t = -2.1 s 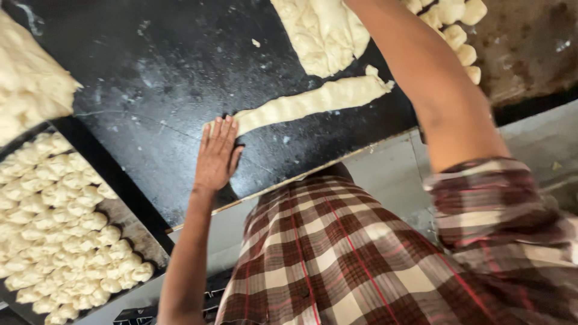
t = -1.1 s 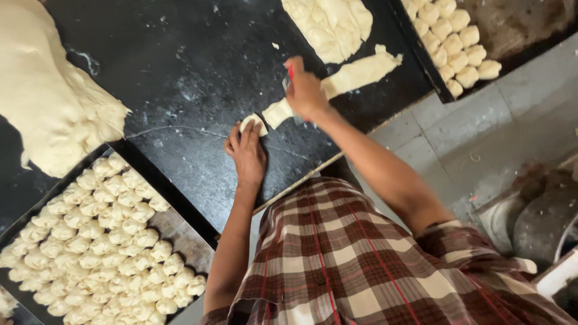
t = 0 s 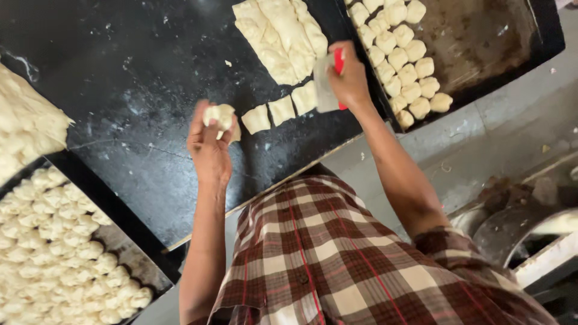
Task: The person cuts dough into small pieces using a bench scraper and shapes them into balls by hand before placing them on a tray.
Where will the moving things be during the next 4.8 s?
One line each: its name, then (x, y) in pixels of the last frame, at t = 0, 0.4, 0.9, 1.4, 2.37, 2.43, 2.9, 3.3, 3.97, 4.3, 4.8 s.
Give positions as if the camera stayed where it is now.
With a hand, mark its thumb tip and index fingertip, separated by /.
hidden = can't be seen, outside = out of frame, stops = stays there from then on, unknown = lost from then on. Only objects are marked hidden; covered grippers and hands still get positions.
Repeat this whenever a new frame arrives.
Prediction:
bench scraper with red handle: (329, 81) (264, 52) stops
small dough piece: (218, 116) (274, 126) (264, 126) (229, 95) (429, 51) (486, 37) hidden hidden hidden hidden hidden
small dough piece: (233, 132) (233, 132) (233, 132) (233, 132) (233, 132) (233, 132) (222, 150) (206, 145) (246, 144) (234, 137) (257, 132)
lumpy dough scrap: hidden hidden hidden (269, 113) (269, 113) (269, 113) (269, 113) (241, 135) (253, 109) (257, 101) (261, 93)
left hand: (214, 122)/(204, 104) (272, 137)/(266, 112) (271, 146)/(267, 124) (243, 110)/(232, 93) (284, 123)/(302, 113) (282, 118)/(298, 107) (225, 165)/(224, 148) (207, 148)/(207, 141) (238, 143)/(239, 124) (233, 135)/(225, 128) (253, 134)/(248, 123)
right hand: (329, 62)/(336, 42) (286, 133)/(274, 114) (272, 136)/(266, 112) (285, 146)/(277, 115) (434, 73)/(439, 59) (471, 59)/(485, 43) (415, 42)/(424, 25) (245, 132)/(235, 127) (254, 135)/(243, 122) (257, 164)/(254, 155) (268, 150)/(261, 139)

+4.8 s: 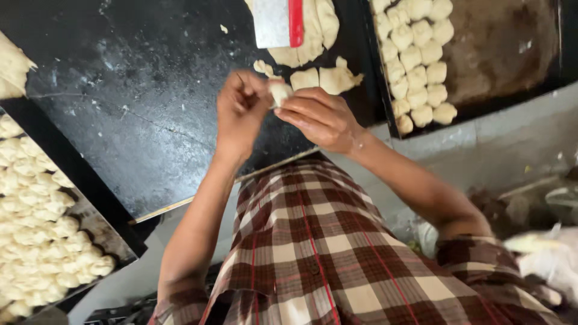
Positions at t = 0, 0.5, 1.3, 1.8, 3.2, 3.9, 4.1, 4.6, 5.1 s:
small dough piece: (279, 91) (332, 80) (501, 6) hidden hidden hidden hidden hidden hidden
small dough piece: (254, 105) (254, 105) (274, 78) (227, 73) (257, 99) (304, 97) (391, 77) hidden hidden
small dough piece: (282, 98) (282, 98) (282, 98) (282, 98) (282, 98) (282, 98) (282, 98) (264, 67) (140, 97)
lumpy dough scrap: (263, 68) (263, 68) (263, 68) (254, 74) (238, 69) (238, 69) (238, 69) (238, 69) (174, 87)
left hand: (271, 96)/(267, 82) (319, 92)/(334, 68) (293, 90)/(294, 68) (224, 70)/(229, 63) (248, 97)/(246, 90) (315, 99)/(325, 65) (342, 93)/(318, 37) (261, 69)/(259, 59) (134, 98)/(139, 91)
right hand: (287, 114)/(282, 100) (331, 84)/(331, 57) (473, 36)/(467, 36) (263, 66)/(254, 58) (256, 104)/(256, 89) (315, 109)/(320, 77) (414, 86)/(432, 72) (361, 69)/(361, 59) (183, 96)/(167, 85)

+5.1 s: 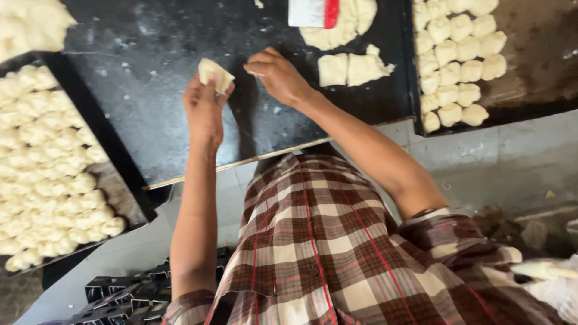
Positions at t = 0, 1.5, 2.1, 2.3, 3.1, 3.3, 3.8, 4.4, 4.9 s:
small dough piece: (215, 75) (307, 82) (433, 95) (516, 116) hidden hidden hidden hidden hidden
small dough piece: (332, 70) (332, 70) (332, 70) (332, 70) (327, 70) (296, 85) (275, 97) (246, 47) (281, 88)
lumpy dough scrap: (252, 70) hidden (285, 82) stops
left hand: (212, 75)/(216, 68) (310, 86)/(317, 61) (372, 95)/(395, 90) (378, 86)/(390, 79) (326, 75)/(327, 55) (299, 95)/(297, 58) (266, 100)/(281, 84) (242, 63)/(241, 50) (269, 86)/(262, 58)
right hand: (256, 80)/(244, 67) (318, 91)/(319, 76) (451, 107)/(468, 83) (520, 110)/(533, 104) (353, 100)/(357, 64) (323, 90)/(317, 78) (279, 117)/(270, 104) (262, 150)/(267, 141) (277, 115)/(275, 105)

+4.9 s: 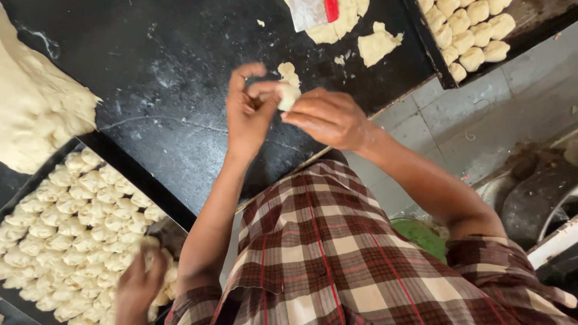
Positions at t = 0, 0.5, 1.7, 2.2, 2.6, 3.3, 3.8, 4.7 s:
small dough piece: (287, 96) (306, 104) (526, 76) hidden hidden hidden hidden hidden
small dough piece: (378, 45) (378, 45) (378, 45) (351, 75) (314, 97) (267, 104) (222, 79) (267, 87)
left hand: (278, 95)/(263, 71) (305, 106)/(317, 84) (441, 99)/(419, 33) (319, 69)/(312, 48) (325, 103)/(305, 67) (266, 124)/(267, 99) (235, 91)/(223, 74) (266, 90)/(261, 71)
right hand: (294, 120)/(290, 110) (314, 120)/(311, 112) (540, 88)/(557, 60) (374, 82)/(363, 72) (325, 92)/(316, 81) (276, 105)/(267, 85) (282, 126)/(288, 116) (281, 135)/(280, 131)

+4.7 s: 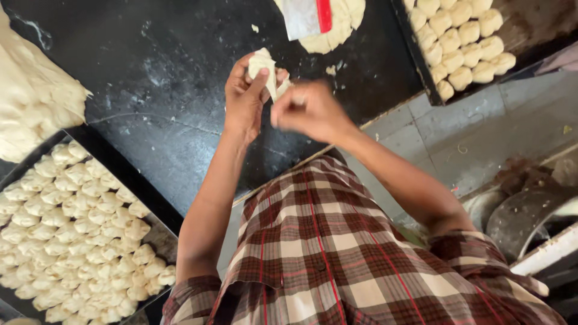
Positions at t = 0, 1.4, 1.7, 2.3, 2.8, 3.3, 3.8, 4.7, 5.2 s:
bench scraper with red handle: (307, 17) (307, 17) (307, 17) outside hidden hidden hidden hidden hidden
lumpy dough scrap: (280, 94) (280, 94) (280, 94) (264, 100) (176, 51) (226, 39) stops
long dough strip: hidden hidden hidden hidden (266, 32) (261, 77) (304, 69) (315, 67) (311, 77)
left hand: (264, 70)/(260, 51) (287, 68)/(261, 31) (245, 61)/(239, 45) (272, 102)/(262, 84) (216, 66)/(197, 48) (249, 94)/(229, 75) (289, 97)/(285, 60) (264, 98)/(267, 78) (238, 114)/(240, 90)

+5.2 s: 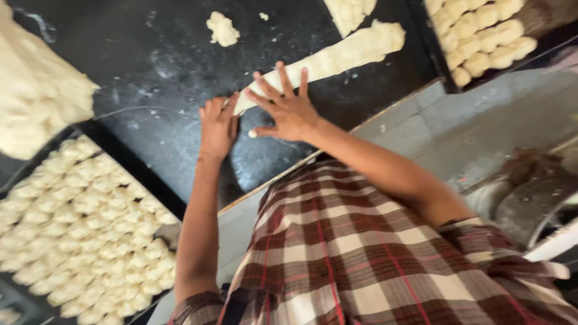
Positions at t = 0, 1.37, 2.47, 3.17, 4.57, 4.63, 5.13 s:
bench scraper with red handle: hidden outside (303, 47) (372, 2) (248, 34) stops
long dough strip: (312, 69) (296, 74) (318, 73) hidden hidden hidden hidden
small dough piece: hidden hidden (236, 111) (242, 72) (237, 125) (223, 120) (216, 139)
left hand: (237, 112)/(238, 87) (244, 124)/(226, 105) (241, 121)/(237, 110) (227, 73)/(228, 56) (239, 129)/(236, 111) (227, 124)/(228, 109) (223, 146)/(216, 130)
right hand: (251, 133)/(244, 86) outside (298, 49)/(301, 19) (369, 12)/outside (240, 124)/(226, 120) (237, 133)/(221, 128) (226, 133)/(217, 121)

